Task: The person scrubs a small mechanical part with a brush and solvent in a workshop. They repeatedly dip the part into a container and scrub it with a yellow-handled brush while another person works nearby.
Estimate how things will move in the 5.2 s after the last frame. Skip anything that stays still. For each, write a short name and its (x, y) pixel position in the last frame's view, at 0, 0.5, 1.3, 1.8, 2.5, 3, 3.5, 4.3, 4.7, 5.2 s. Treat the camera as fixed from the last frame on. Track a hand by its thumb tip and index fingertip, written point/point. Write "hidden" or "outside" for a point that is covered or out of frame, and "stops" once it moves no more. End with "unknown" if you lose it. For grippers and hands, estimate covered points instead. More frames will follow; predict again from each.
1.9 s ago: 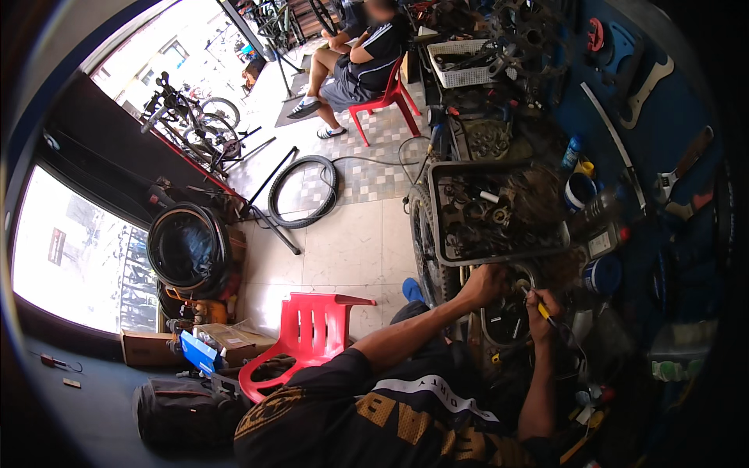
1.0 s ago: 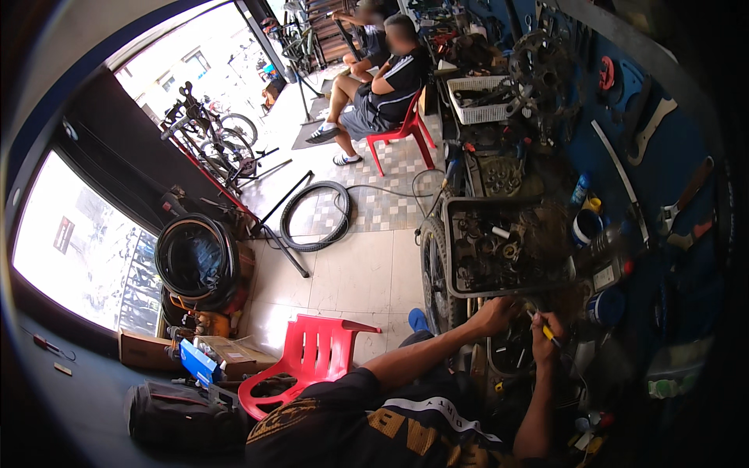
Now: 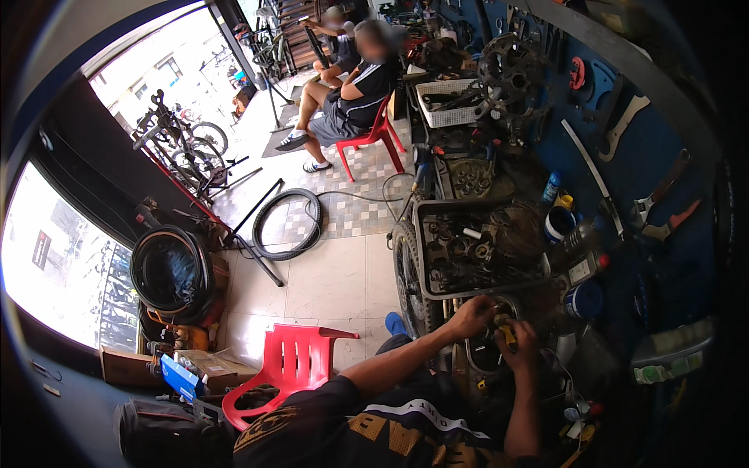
yellow-handled brush: (508, 333) (512, 330) (510, 333) (515, 335) (517, 340) (526, 335) (512, 330) (519, 334) (512, 324) (512, 333)
left hand: (496, 309)/(491, 306) (494, 307)/(490, 301) (486, 301)/(488, 294) (482, 301)/(485, 296) (488, 303)/(487, 301) (489, 300)/(488, 297) (475, 303)/(476, 295) (483, 301)/(483, 301) (484, 303)/(483, 302) (486, 300)/(487, 294)
right hand: (499, 333)/(508, 322) (508, 320)/(508, 314) (503, 325)/(506, 321) (507, 329)/(510, 320) (507, 331)/(509, 322) (514, 327)/(517, 320) (499, 327)/(502, 317) (503, 333)/(507, 322) (499, 320)/(503, 311) (506, 320)/(502, 323)

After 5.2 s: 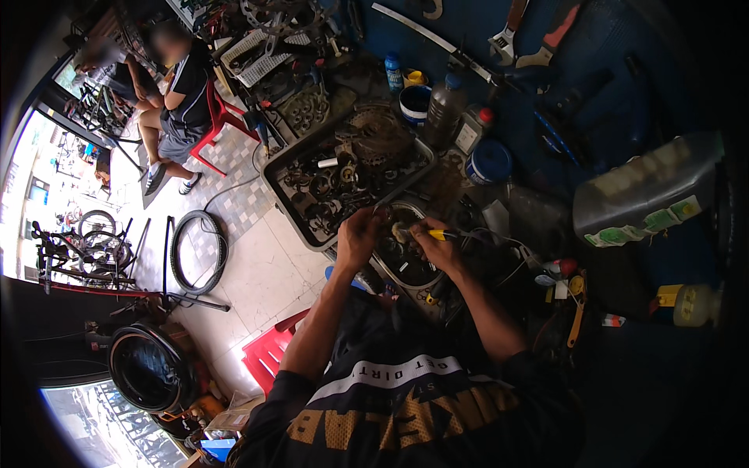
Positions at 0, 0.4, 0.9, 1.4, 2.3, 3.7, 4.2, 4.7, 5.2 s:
yellow-handled brush: (429, 234) (460, 240) (466, 246) (464, 247) (458, 251) (473, 254) (468, 269) (445, 286) (449, 246)
small metal part: (384, 219) (397, 222) (398, 222) (409, 218) (421, 218) (447, 235) (327, 145) (313, 98) hidden
left hand: (379, 219)/(378, 212) (396, 213)/(397, 219) (401, 232)/(409, 224) (414, 211)/(404, 219) (423, 230)/(419, 216) (438, 256)/(435, 239) (327, 146)/(325, 145) (317, 108)/(320, 104) (320, 184)/(318, 174)
right hand: (414, 225)/(413, 230) (446, 230)/(442, 232) (450, 239)/(448, 239) (448, 241)/(448, 238) (443, 246)/(444, 244) (458, 246)/(458, 243) (456, 259)/(458, 255) (437, 274)/(441, 271) (433, 237)/(439, 231)

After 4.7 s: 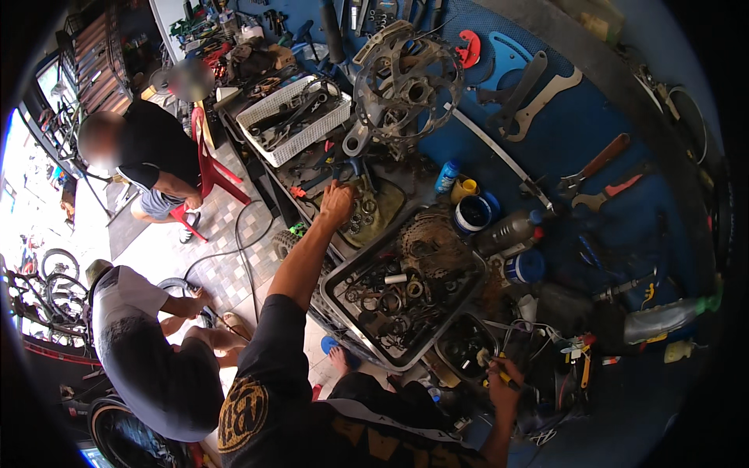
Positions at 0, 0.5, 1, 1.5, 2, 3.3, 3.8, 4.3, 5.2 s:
yellow-handled brush: (501, 372) (506, 343) (509, 335) (496, 341) (479, 333) (490, 323) (488, 332) (485, 338) (491, 318)
small dark metal part: hidden hidden hidden (440, 328) (445, 322) (460, 322) (462, 325) (454, 329) (469, 325)
left hand: (352, 200)/(353, 195) (402, 307)/(400, 298) (442, 350)/(444, 340) (434, 336)/(435, 323) (445, 333)/(438, 321) (460, 327)/(450, 330) (463, 326)/(453, 325) (455, 327)/(451, 330) (466, 337)/(470, 317)
right hand: (493, 364)/(494, 361) (494, 339)/(496, 332) (498, 335)/(497, 326) (487, 343)/(485, 333) (472, 337)/(471, 325) (479, 322)/(474, 321) (477, 334)/(477, 325) (476, 338)/(476, 332) (484, 313)/(480, 320)

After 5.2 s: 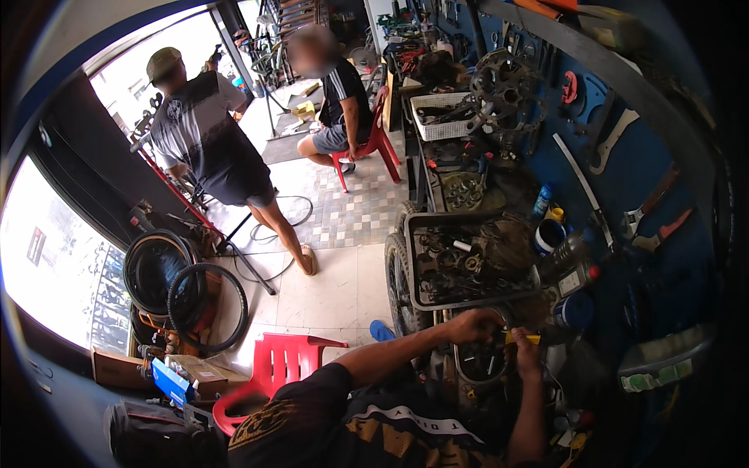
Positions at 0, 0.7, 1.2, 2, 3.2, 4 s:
yellow-handled brush: (518, 339) (514, 349) (511, 351) (511, 348) (497, 350) (498, 345)
left hand: (488, 338)/(502, 323) (492, 336)/(499, 325) (498, 327)/(502, 318) (489, 323)/(495, 310) (489, 327)/(496, 310) (489, 331)/(492, 313)
right hand: (515, 329)/(509, 336) (502, 344)/(503, 338) (501, 346)/(505, 336) (501, 343)/(507, 332) (490, 347)/(492, 339) (492, 341)/(497, 332)

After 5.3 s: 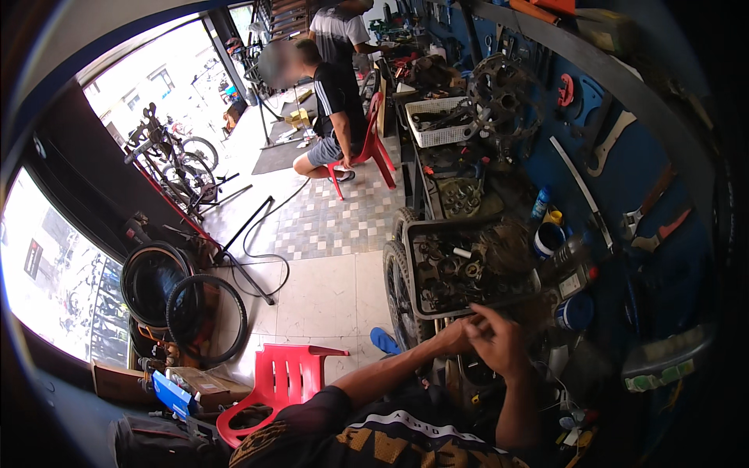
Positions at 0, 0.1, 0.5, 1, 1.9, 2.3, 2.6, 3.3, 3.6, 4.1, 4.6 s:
yellow-handled brush: (498, 346) (497, 346) (497, 347) (501, 332) (516, 340) (515, 342) (500, 350) (510, 350) (503, 352) (511, 350) (517, 343)
left hand: (484, 339)/(491, 318) (482, 339)/(488, 318) (486, 335)/(492, 317) (485, 332)/(488, 313) (487, 342)/(498, 322) (487, 342)/(497, 325) (491, 331)/(487, 329) (493, 323)/(493, 321) (487, 325)/(491, 312) (490, 323)/(491, 317) (491, 335)/(498, 319)
right hand: (465, 333)/(475, 307) (489, 346)/(504, 329) (488, 373)/(509, 358) (493, 333)/(502, 325) (503, 333)/(500, 337) (502, 337)/(499, 337) (493, 344)/(498, 334) (501, 344)/(504, 334) (493, 348)/(497, 336) (500, 345)/(504, 335) (503, 337)/(502, 336)

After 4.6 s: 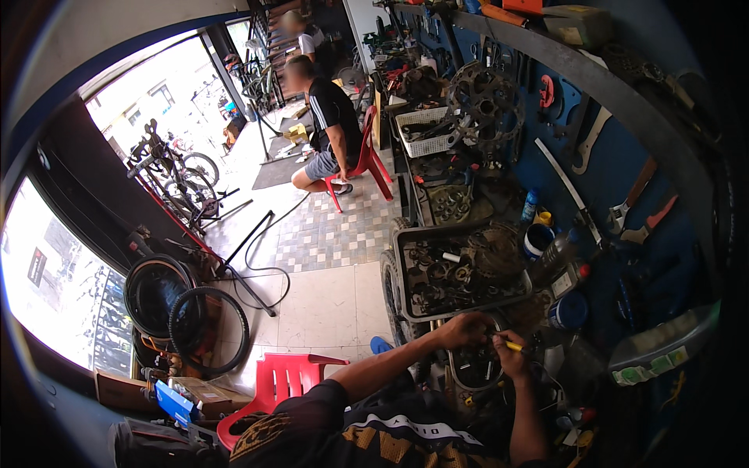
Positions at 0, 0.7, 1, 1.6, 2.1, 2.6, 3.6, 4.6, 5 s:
yellow-handled brush: (509, 344) (502, 351) (496, 352) (494, 352) (496, 351) (512, 341) (510, 341) (499, 360) (519, 393)
small dark metal part: (488, 331) (487, 327) (485, 328) (481, 322) (487, 328) (484, 324) (488, 334) (483, 337) (535, 342)
left hand: (483, 337)/(490, 321) (479, 332)/(484, 318) (483, 329)/(487, 322) (478, 328)/(483, 311) (486, 324)/(488, 323) (478, 329)/(486, 314) (482, 343)/(493, 325) (480, 336)/(482, 330) (507, 371)/(532, 338)
right hand: (494, 338)/(494, 337) (490, 347)/(493, 336) (487, 346)/(491, 334) (486, 349)/(488, 341) (490, 345)/(492, 336) (500, 336)/(497, 337) (498, 336)/(495, 337) (494, 354)/(499, 342) (513, 373)/(521, 366)

